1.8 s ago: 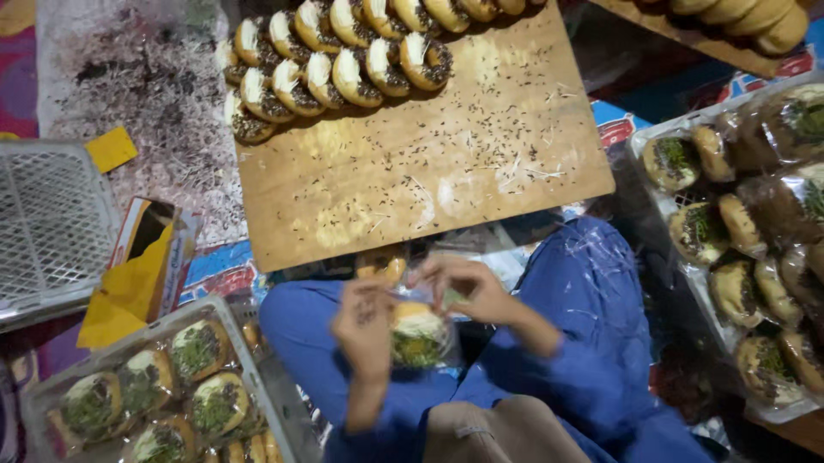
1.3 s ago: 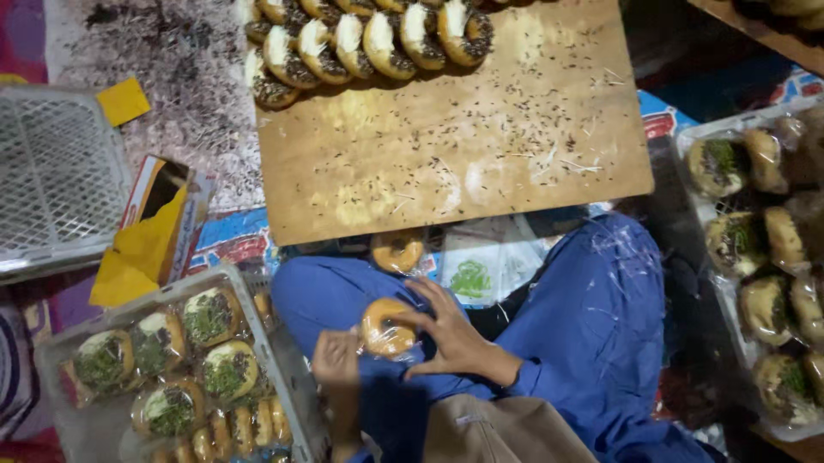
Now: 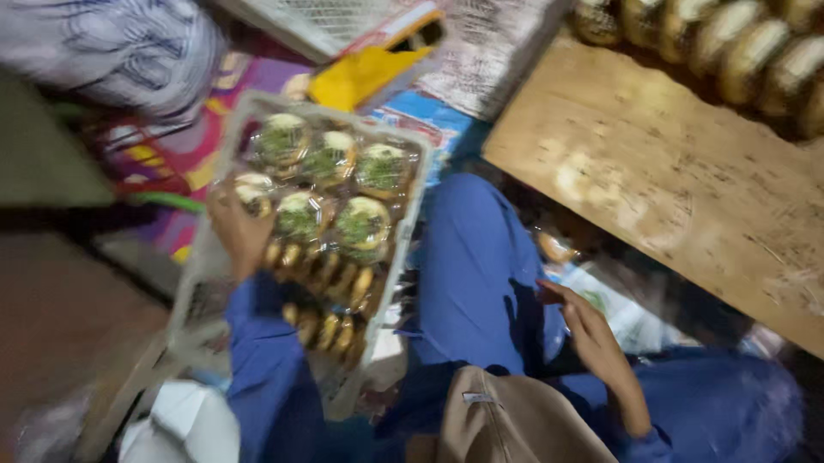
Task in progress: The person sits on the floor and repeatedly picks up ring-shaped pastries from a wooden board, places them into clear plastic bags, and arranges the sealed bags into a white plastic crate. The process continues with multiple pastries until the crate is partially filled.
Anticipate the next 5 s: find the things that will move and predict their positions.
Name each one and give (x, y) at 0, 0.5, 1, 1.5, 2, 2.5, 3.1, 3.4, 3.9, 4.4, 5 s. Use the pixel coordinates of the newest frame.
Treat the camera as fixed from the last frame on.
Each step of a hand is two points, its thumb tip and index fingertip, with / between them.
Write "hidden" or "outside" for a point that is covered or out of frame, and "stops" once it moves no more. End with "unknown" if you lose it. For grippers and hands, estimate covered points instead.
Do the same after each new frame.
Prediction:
bagged ring pastry: (556, 242) (537, 245) (539, 316) (345, 283) (314, 278) hidden hidden hidden (310, 274) stops
ring pastry with sprinkles and cheese: (821, 110) (821, 110) (821, 110) (821, 110) (821, 110) (821, 110) outside (769, 202) (589, 243) (605, 365) (598, 345)
clear plastic bag with green print: hidden hidden hidden hidden (595, 322) (733, 348) (642, 172) (611, 168) (591, 235) (631, 379) (612, 352)
left hand: (275, 201)/(221, 171) (247, 189)/(193, 177) (524, 372)/(507, 298) (362, 278)/(321, 249) (333, 267)/(285, 255) (746, 421)/(773, 402) (612, 152)/(630, 157) (578, 155)/(609, 143) (556, 210)/(589, 176) (629, 325)/(638, 310) (597, 400)/(627, 386)
right hand: (562, 301)/(543, 283) (530, 246)/(546, 240) (542, 328)/(541, 292) (593, 299)/(559, 280) (629, 302)/(635, 288) (689, 397)/(705, 373) outside (775, 238)/outside (616, 278)/(761, 220) (673, 380)/(662, 320) (628, 391)/(630, 391)

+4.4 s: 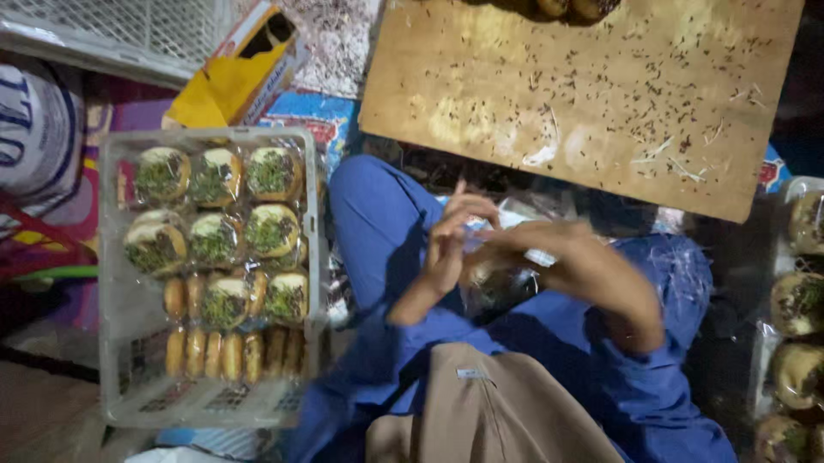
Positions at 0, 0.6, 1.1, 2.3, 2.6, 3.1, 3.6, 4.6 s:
ring pastry with sprinkles and cheese: (496, 277) (478, 261) (425, 268) (164, 304) (181, 299) stops
ring pastry with sprinkles and cheese: (592, 8) (592, 8) (592, 8) (592, 8) (592, 8) (592, 8) (592, 8) (617, 69)
clear plastic bag with green print: (497, 277) (475, 260) (425, 271) (165, 306) (182, 300) stops
clear plastic bag with green print: hidden hidden hidden (487, 247) (509, 241) (526, 245) (613, 212) (434, 120)
left hand: (488, 232)/(491, 216) (470, 306)/(481, 282) (393, 228)/(396, 229) (201, 289)/(154, 282) (211, 274)/(176, 265) (520, 232)/(498, 207) (630, 264)/(636, 243) (406, 100)/(427, 95)
right hand: (528, 264)/(495, 215) (508, 289)/(502, 288) (452, 244)/(459, 245) (505, 239)/(495, 239) (529, 223)/(538, 205) (533, 224)/(536, 214) (602, 257)/(602, 229) (602, 96)/(693, 33)

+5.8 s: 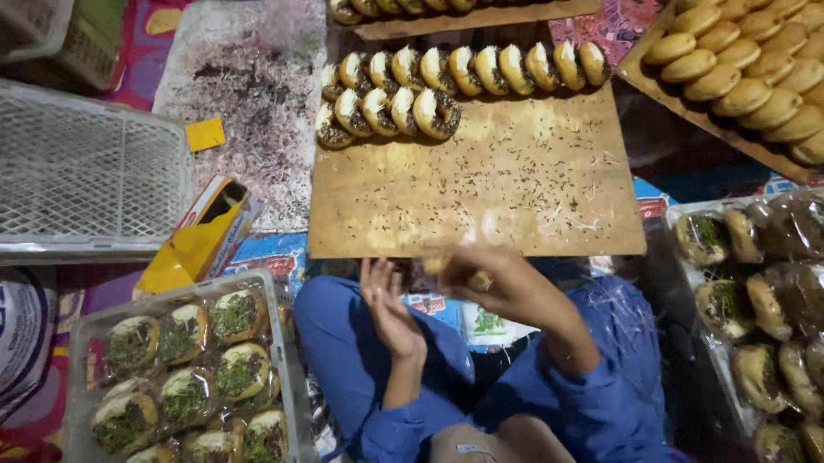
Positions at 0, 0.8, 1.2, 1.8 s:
ring pastry with sprinkles and cheese: (453, 270) (427, 346) (386, 289) (437, 286)
clear plastic bag with green print: (448, 270) (434, 349) (392, 287) (441, 276)
left hand: (393, 279)/(393, 246) (417, 309)/(415, 307) (365, 298)/(360, 302) (448, 276)/(435, 259)
right hand: (442, 295)/(419, 250) (584, 314)/(574, 276) (421, 291)/(426, 299) (486, 288)/(488, 287)

